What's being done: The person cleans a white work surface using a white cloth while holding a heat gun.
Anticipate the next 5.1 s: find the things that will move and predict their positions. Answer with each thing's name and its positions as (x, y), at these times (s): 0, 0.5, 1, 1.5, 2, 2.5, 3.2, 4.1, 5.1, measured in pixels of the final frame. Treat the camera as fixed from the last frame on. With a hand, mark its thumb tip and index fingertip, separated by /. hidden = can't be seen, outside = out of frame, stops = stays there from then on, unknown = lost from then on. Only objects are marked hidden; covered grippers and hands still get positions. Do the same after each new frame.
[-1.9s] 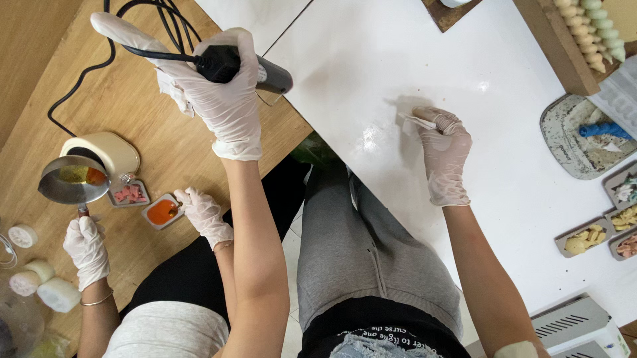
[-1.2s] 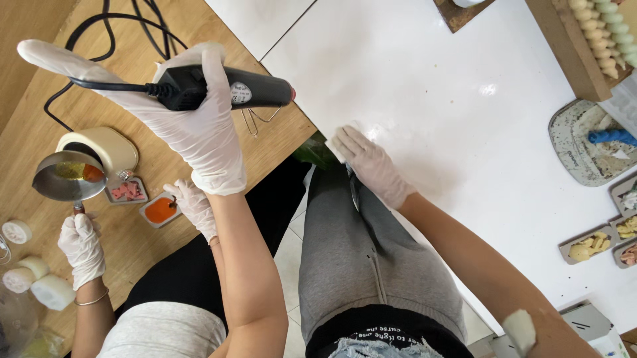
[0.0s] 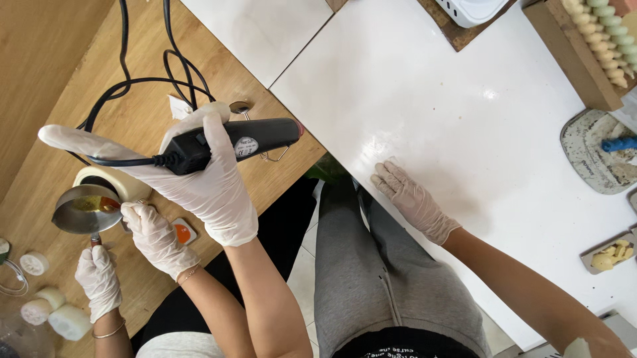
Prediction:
black heat gun: (237, 142) (225, 81) (239, 66) (233, 61) (240, 59) (258, 64) (303, 91) (332, 131) (349, 178)
small white cloth: (384, 171) (319, 149) (311, 143) (311, 142) (313, 138) (311, 140) outside outside (535, 323)
left hand: (99, 246)/(111, 250) (94, 248)/(108, 252) (94, 250)/(109, 254) (90, 251)/(105, 255) (91, 249)/(106, 253) (92, 246)/(107, 250) (244, 114)/(198, 102) (334, 88)/(214, 57) (348, 153)/(234, 129)
right hand: (397, 189)/(372, 174) (329, 160)/(311, 143) (317, 158)/(304, 140) (318, 157)/(303, 140) (317, 157)/(304, 138) (313, 159)/(303, 139) outside/(526, 344) outside (526, 332)/(517, 311)

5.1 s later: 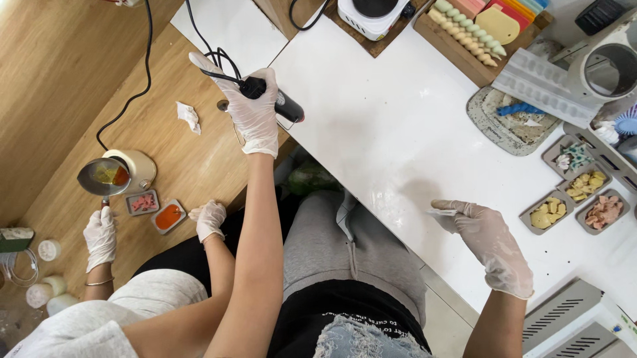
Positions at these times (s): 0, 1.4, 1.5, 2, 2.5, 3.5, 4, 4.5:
black heat gun: (279, 100) (251, 81) (255, 101) (256, 130) (282, 118) (270, 124) (255, 130) (238, 135)
small white cloth: (443, 213) (310, 139) (328, 106) (305, 135) (317, 143) (325, 91) (296, 112) (276, 113)
left hand: (272, 76)/(201, 60) (239, 77)/(177, 60) (220, 117)/(184, 113) (105, 210)/(116, 218) (107, 207)/(117, 216) (109, 212)/(119, 220) (105, 207)/(114, 215) (104, 202)/(113, 212)
right hand: (436, 219)/(432, 210) (318, 144)/(303, 135) (335, 117)/(322, 108) (309, 148)/(293, 136) (317, 160)/(304, 147) (340, 103)/(319, 91) (309, 115)/(290, 103) (294, 117)/(274, 105)

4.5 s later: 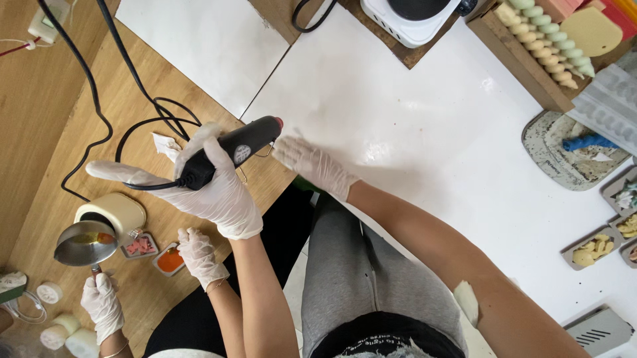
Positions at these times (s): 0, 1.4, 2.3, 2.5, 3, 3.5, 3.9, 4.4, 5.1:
black heat gun: (235, 151) (243, 163) (259, 172) (270, 184) (286, 212) (284, 189) (270, 166) (262, 132) (251, 139)
small white cloth: (282, 146) (344, 19) hidden hidden hidden hidden (487, 153) hidden hidden
white electric hot plate: (413, 14) (413, 14) (413, 14) (413, 14) (413, 14) (413, 14) (413, 14) outside (379, 68)
brown wooden board: (410, 40) (410, 40) (410, 40) (410, 40) (410, 40) (410, 40) (410, 40) outside (379, 53)
left hand: (100, 266)/(113, 269) (114, 269)/(124, 271) (232, 169)/(144, 186) (242, 180)/(158, 199) (258, 205)/(164, 230) (253, 184)/(149, 203) (249, 142)/(127, 164) (247, 119)/(130, 121) (228, 124)/(112, 129)
right hand: (303, 148)/(278, 138) (360, 53)/(333, 19) outside outside outside outside (468, 168)/(484, 139) outside (378, 25)/(411, 14)

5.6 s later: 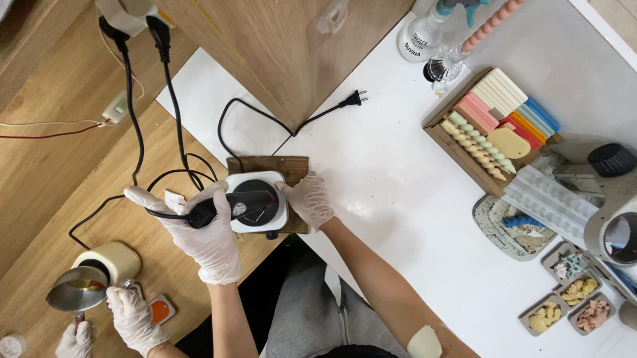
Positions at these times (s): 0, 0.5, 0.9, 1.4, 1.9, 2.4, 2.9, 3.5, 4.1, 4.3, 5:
black heat gun: (234, 206) (228, 205) (219, 212) (222, 229) (230, 232) (228, 227) (210, 247) (210, 225) (230, 191) (222, 195) (226, 213)
white electric hot plate: (256, 202) (243, 179) (243, 179) (245, 181) (234, 189) (223, 181) stops
brown wooden board: (274, 193) (270, 180) (270, 180) (270, 182) (257, 198) (250, 187) stops
black power plug with cord: (352, 99) (354, 91) (335, 145) (303, 176) (290, 204) (287, 211) (287, 211) (281, 199) (283, 206) (278, 201) (274, 134)
left hand: (221, 194)/(131, 190) (213, 195)/(128, 196) (207, 201)/(120, 208) (208, 219)/(124, 227) (208, 217)/(136, 233) (211, 206)/(160, 198) (95, 308)/(91, 305) (89, 296)/(89, 301) (84, 296)/(91, 301) (82, 295)/(87, 302) (82, 303)/(85, 312)
right hand: (276, 186)/(311, 182) (340, 115)/(344, 101) (334, 146)/(337, 141) (299, 178)/(304, 174) (285, 211)/(297, 205) (377, 162)/(381, 156) (425, 77)/(433, 73) (288, 188)/(290, 185) (277, 219)/(286, 200) (275, 214)/(284, 198) (275, 133)/(270, 146)

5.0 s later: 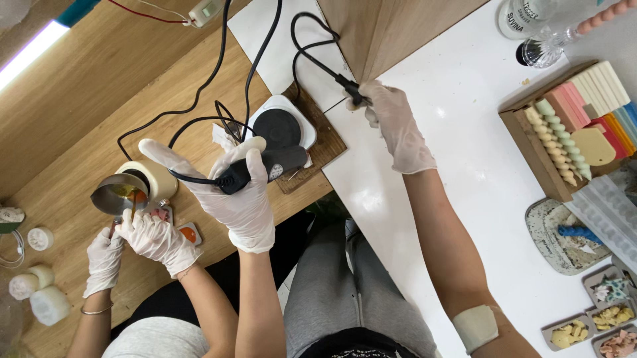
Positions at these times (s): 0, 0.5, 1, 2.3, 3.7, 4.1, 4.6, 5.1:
black heat gun: (268, 167) (266, 180) (273, 166) (369, 146) (393, 167) (389, 186) (388, 197) (372, 194)
small white cloth: hidden hidden (404, 209) (438, 260) (437, 264) (438, 265) (439, 268) (434, 276)
black power plug with cord: (354, 92) (304, 75) (394, 201) (425, 246) (424, 249) (424, 250) (424, 250) (419, 252)
left hand: (124, 221)/(125, 231) (122, 225)/(122, 234) (120, 215)/(119, 224) (373, 119)/(352, 113) (405, 139)/(356, 99) (401, 163)/(346, 115) (395, 170)/(345, 128) (373, 169)/(318, 127)
right hand: (360, 91)/(348, 105) (303, 77)/(305, 68) (391, 206)/(394, 193) (425, 262)/(425, 249) (425, 264)/(427, 253) (424, 265)/(426, 254) (427, 267)/(429, 257) (418, 272)/(427, 257)

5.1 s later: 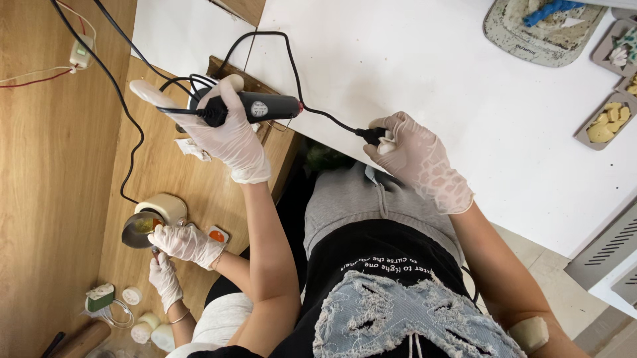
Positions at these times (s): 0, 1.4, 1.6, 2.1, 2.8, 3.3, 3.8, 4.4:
black heat gun: (253, 107) (243, 103) (245, 100) (246, 99) (251, 100) (249, 103) (264, 110) (279, 120)
small white cloth: (385, 145) (366, 167) (366, 167) (366, 173) (365, 180) (364, 185) (367, 176) (380, 160)
black power plug with cord: (373, 135) (354, 151) (354, 151) (358, 145) (342, 156) (356, 156) (359, 155) (368, 148)
left hand: (228, 85)/(147, 81) (211, 76)/(110, 84) (215, 73)/(113, 80) (223, 71)/(116, 75) (231, 68)/(120, 67) (220, 74)/(117, 71) (243, 79)/(138, 77) (264, 91)/(154, 86)
right hand: (366, 151)/(372, 132) (355, 164)/(345, 140) (356, 163)/(345, 140) (349, 165)/(352, 148) (357, 176)/(343, 165) (344, 171)/(357, 154) (361, 165)/(357, 147) (360, 160)/(370, 138)

